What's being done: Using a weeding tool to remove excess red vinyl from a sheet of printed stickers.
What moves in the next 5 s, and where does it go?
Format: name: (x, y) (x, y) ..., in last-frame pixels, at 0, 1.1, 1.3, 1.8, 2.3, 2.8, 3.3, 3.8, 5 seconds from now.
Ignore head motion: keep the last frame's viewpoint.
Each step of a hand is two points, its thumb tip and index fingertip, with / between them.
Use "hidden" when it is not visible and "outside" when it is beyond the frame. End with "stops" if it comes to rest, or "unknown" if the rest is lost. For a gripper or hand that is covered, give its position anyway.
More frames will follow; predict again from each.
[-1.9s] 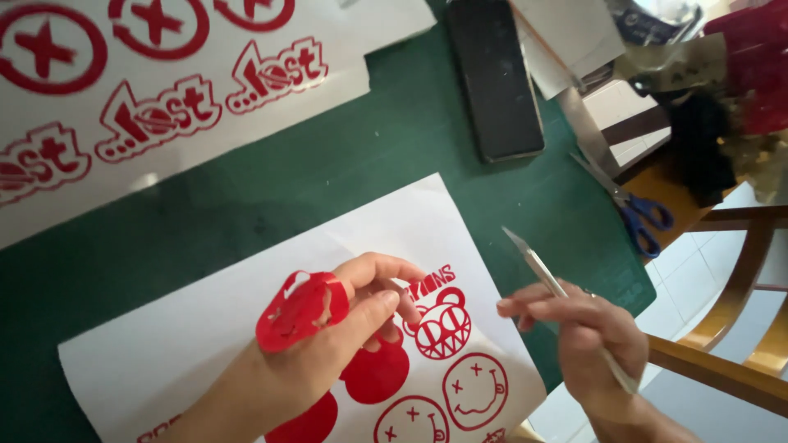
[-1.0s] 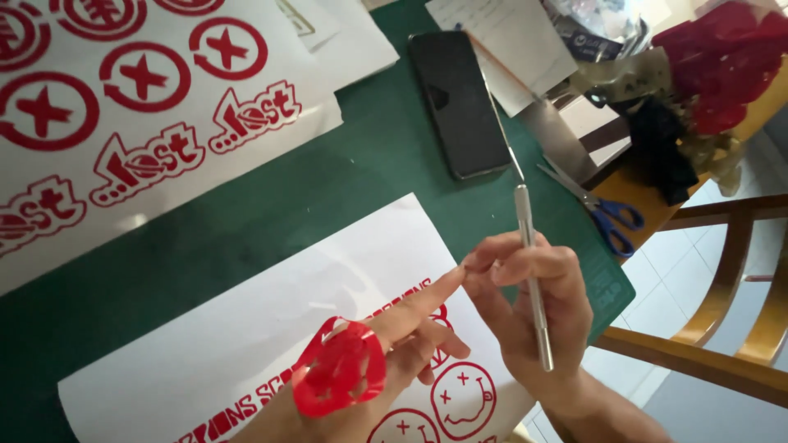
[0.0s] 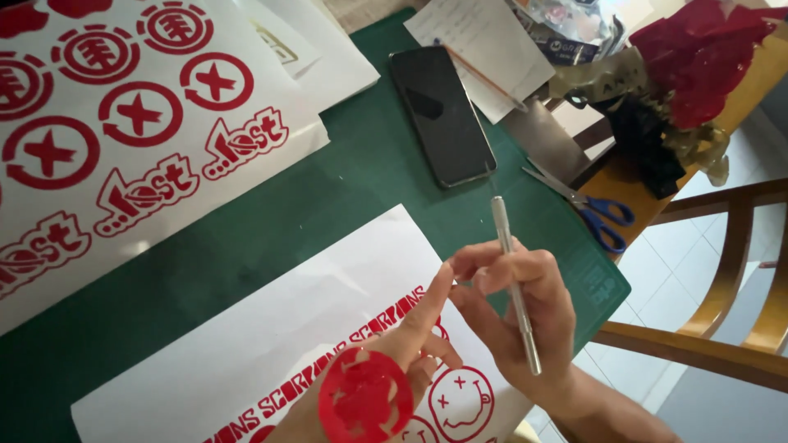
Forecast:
silver craft knife: (513, 277) (460, 262) (435, 258) (455, 276) (502, 294) (491, 375) (477, 368) stops
round red vinyl offcut with cutouts: (364, 396) (320, 404) (329, 403) (322, 403) (325, 404) (346, 423) (343, 428) (349, 431) (356, 423)
left hand: (435, 359)/(436, 266) (406, 396)/(403, 321) (402, 397)/(394, 321) (394, 397)/(385, 314) (392, 385)/(384, 328) (367, 373)/(382, 333) (367, 379)/(379, 336) (380, 403)/(383, 338) (366, 394)/(379, 344)
right hand: (455, 292)/(487, 287) (440, 270)/(443, 276) (420, 279)/(427, 267) (439, 313)/(442, 287) (481, 299)/(475, 300) (471, 377)/(455, 361) (460, 366)/(446, 369) (458, 367)/(442, 369) (455, 382)/(446, 366)

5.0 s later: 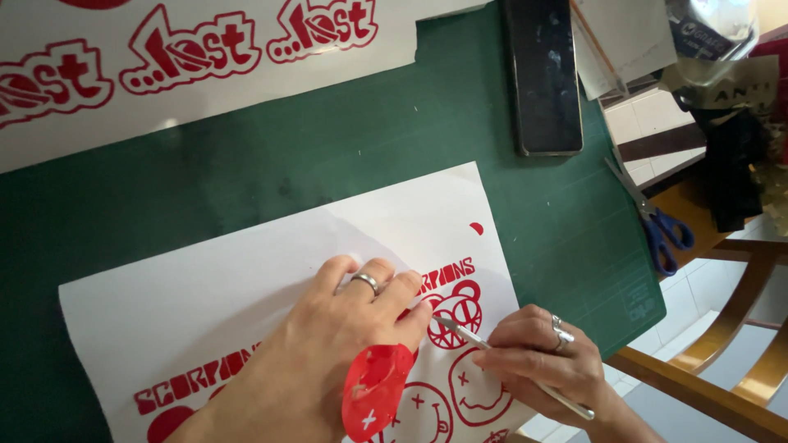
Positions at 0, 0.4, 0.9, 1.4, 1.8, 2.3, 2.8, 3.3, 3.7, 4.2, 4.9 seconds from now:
silver craft knife: (516, 368) (512, 365) (517, 359) (555, 352) (563, 353) (554, 352) (553, 360) (551, 354) (545, 351) (551, 357) (550, 357)
round red vinyl offcut with cutouts: (376, 390) (376, 382) (381, 352) (408, 335) (388, 345) (374, 365) (383, 375) (377, 349) (394, 348) (397, 365) (396, 350)
left hand: (391, 362)/(414, 314) (381, 373)/(417, 310) (393, 317)/(414, 324) (442, 286)/(438, 303) (397, 304)/(423, 316) (402, 324)/(435, 288) (422, 320)/(436, 290) (408, 327)/(446, 272) (418, 304)/(449, 288) (414, 322)/(446, 296) (413, 309)/(453, 294)
right hand: (483, 372)/(479, 354) (483, 374)/(479, 348) (494, 371)/(487, 344) (553, 365)/(526, 348) (552, 356)/(529, 341) (543, 346)/(522, 339) (545, 342)/(519, 344) stops

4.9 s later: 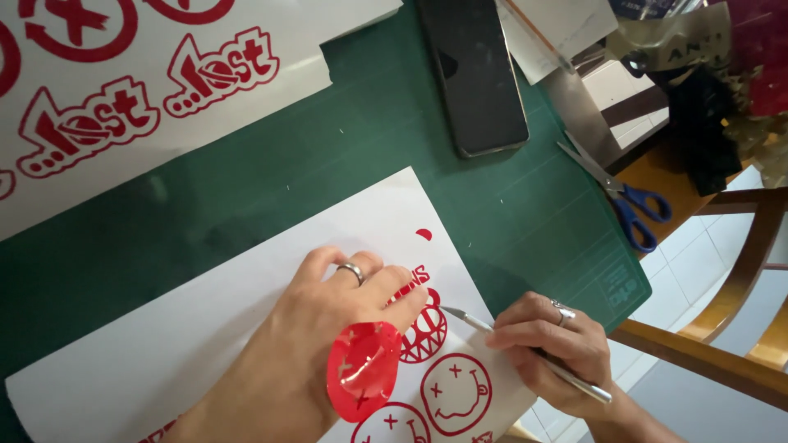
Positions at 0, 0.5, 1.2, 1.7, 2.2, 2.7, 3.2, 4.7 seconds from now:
silver craft knife: (526, 353) (525, 355) (526, 354) (521, 353) (521, 347) (519, 345) (524, 355) (542, 342)
round red vinyl offcut with cutouts: (363, 370) (371, 381) (372, 388) (381, 388) (366, 354) (395, 328) (385, 318) (295, 299)
left hand: (376, 326)/(416, 305) (382, 344)/(419, 306) (398, 360)/(422, 307) (395, 363)/(425, 298) (372, 336)/(429, 305) (421, 289)/(419, 302) (427, 287)/(420, 310) (393, 272)/(397, 261)
right hand: (520, 333)/(490, 345) (523, 334)/(490, 345) (521, 336)/(490, 344) (518, 337)/(484, 342) (516, 342)/(486, 333) (511, 346)/(488, 330) (516, 344)/(488, 343) (529, 356)/(500, 320)

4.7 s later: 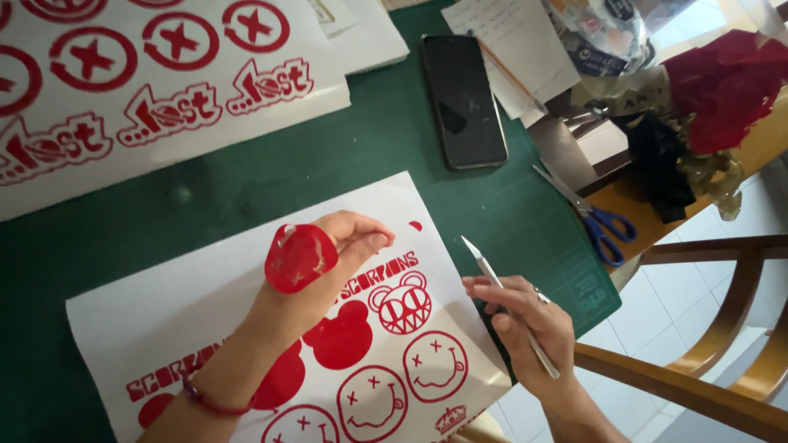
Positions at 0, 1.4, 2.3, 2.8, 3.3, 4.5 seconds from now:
silver craft knife: (511, 308) (501, 282) (477, 256) (488, 259) (480, 258) (502, 307)
round red vinyl offcut with cutouts: (300, 257) (320, 242) (322, 236) (312, 232) (355, 254) (294, 248)
left hand: (385, 238)/(390, 237) (384, 241)/(399, 236) (379, 233)/(396, 229) (378, 234)/(398, 230) (406, 247)/(421, 194) (403, 246)/(412, 181)
right hand: (499, 318)/(476, 292) (487, 284)/(460, 235) (466, 247)/(449, 240) (472, 246)/(456, 239) (468, 248)/(449, 243) (491, 313)/(461, 284)

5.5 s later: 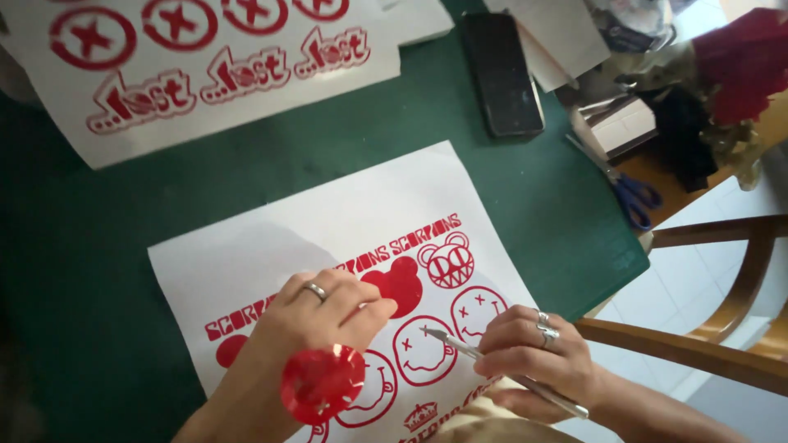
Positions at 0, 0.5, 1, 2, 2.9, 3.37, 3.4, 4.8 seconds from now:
silver craft knife: (506, 372) (506, 354) (514, 338) (514, 353) (514, 346) (514, 343) (515, 343) (508, 348)
round red vinyl offcut with cutouts: (323, 384) (317, 389) (325, 384) (339, 365) (354, 381) (364, 393) stops
left hand: (374, 333)/(391, 306) (361, 338)/(389, 293) (383, 318)/(388, 295) (377, 331)/(400, 276) (391, 360)/(399, 279) (403, 327)/(410, 303) (406, 318)/(412, 306) (404, 362)/(415, 304)
right hand: (493, 397)/(478, 368) (504, 358)/(487, 351) (509, 327)/(495, 333) (506, 354)/(497, 348) (507, 340)/(500, 343) (504, 337)/(498, 341) (503, 337)/(498, 341) (495, 345)/(491, 343)

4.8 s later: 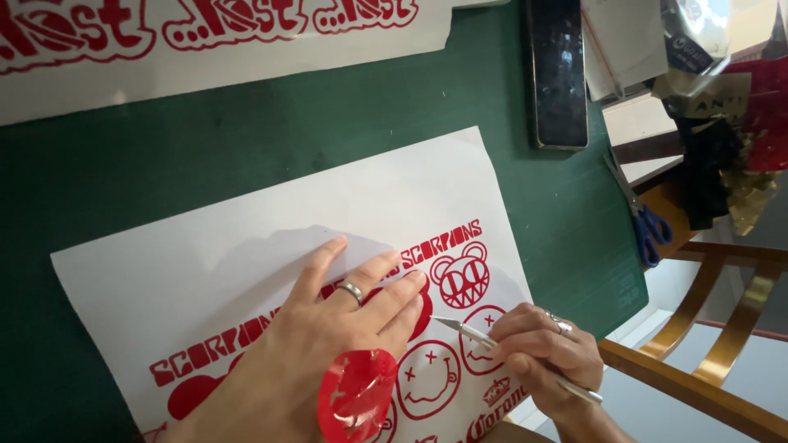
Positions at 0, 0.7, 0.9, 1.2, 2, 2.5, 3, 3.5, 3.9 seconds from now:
silver craft knife: (517, 358) (515, 359) (514, 357) (520, 356) (540, 371) (518, 374) (514, 372) stops
round red vinyl offcut with cutouts: (357, 396) (364, 403) (366, 401) (359, 394) (375, 397) (382, 393) (388, 400) (388, 397) (373, 386)
left hand: (404, 367)/(419, 302) (405, 347)/(422, 307) (404, 350)/(422, 306) (403, 359)/(425, 310) (381, 371)/(416, 334) (379, 357)/(405, 339) (403, 363)/(412, 329) (402, 389)/(417, 330) (396, 376)/(417, 332)
right hand: (505, 355)/(496, 349) (502, 354)/(491, 348) (503, 359)/(492, 349) (512, 360)/(499, 349) (542, 382)/(517, 372) (511, 371)/(493, 361) (503, 370)/(488, 359) stops

